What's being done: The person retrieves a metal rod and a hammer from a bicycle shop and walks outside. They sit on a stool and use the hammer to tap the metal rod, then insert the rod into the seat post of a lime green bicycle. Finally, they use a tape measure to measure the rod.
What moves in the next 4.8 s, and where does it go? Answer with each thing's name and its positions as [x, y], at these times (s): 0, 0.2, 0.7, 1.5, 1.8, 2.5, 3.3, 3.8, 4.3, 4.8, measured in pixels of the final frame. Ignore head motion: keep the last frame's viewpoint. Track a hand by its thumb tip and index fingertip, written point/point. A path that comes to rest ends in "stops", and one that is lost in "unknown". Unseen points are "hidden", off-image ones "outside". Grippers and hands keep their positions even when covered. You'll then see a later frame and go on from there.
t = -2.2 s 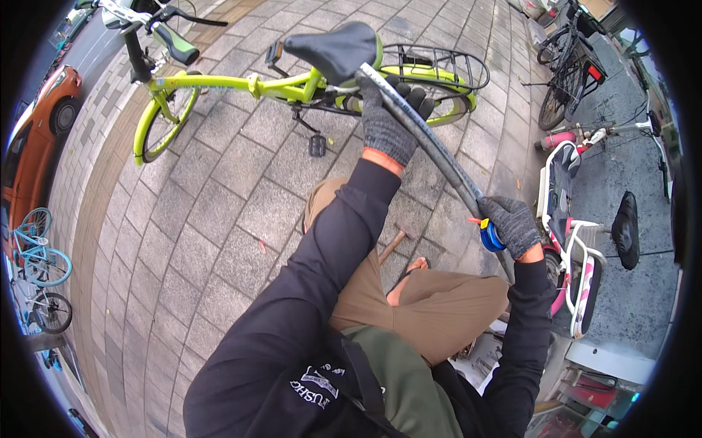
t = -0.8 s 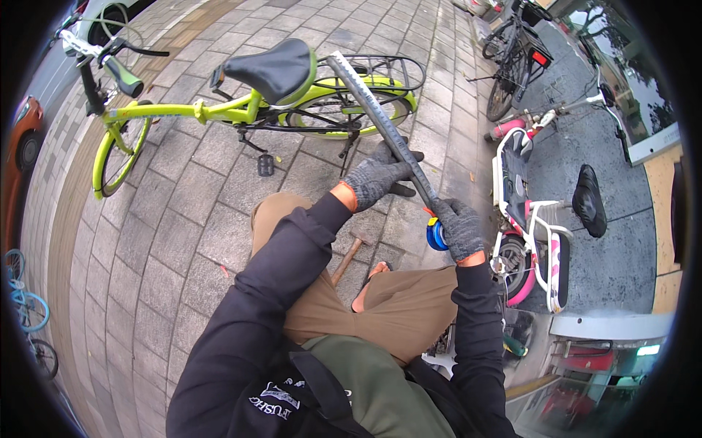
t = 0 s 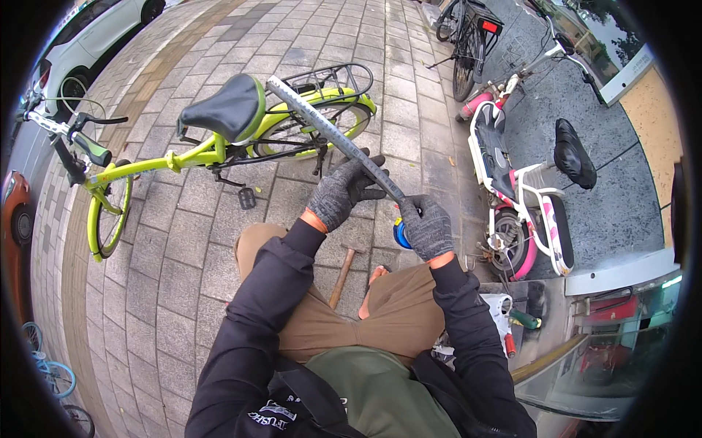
left hand: [354, 159]/[373, 152] [337, 147]/[373, 152] stops

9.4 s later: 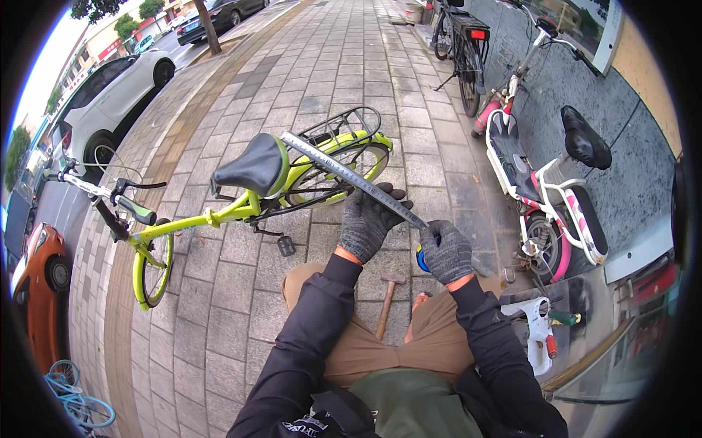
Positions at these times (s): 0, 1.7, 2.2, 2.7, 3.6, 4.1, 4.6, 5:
dark metal rod: [384, 197] [384, 198] [383, 199] [384, 198] [383, 198] [382, 199] [378, 197] [357, 208]
blue and yellow tape measure: [422, 258] [422, 259] [423, 259] [424, 259] [424, 258] [424, 260] [419, 257] [461, 290]
left hand: [357, 188]/[391, 186] [354, 186]/[392, 185] [353, 186]/[393, 186] [354, 185]/[393, 187] [353, 185]/[390, 189] [353, 187]/[385, 186] [345, 190]/[370, 184] [318, 180]/[342, 178]
right hand: [426, 232]/[432, 229] [426, 232]/[433, 229] [426, 232]/[432, 229] [427, 232]/[434, 229] [426, 232]/[433, 230] [426, 233]/[433, 230] [421, 228]/[428, 226] [469, 262]/[470, 261]

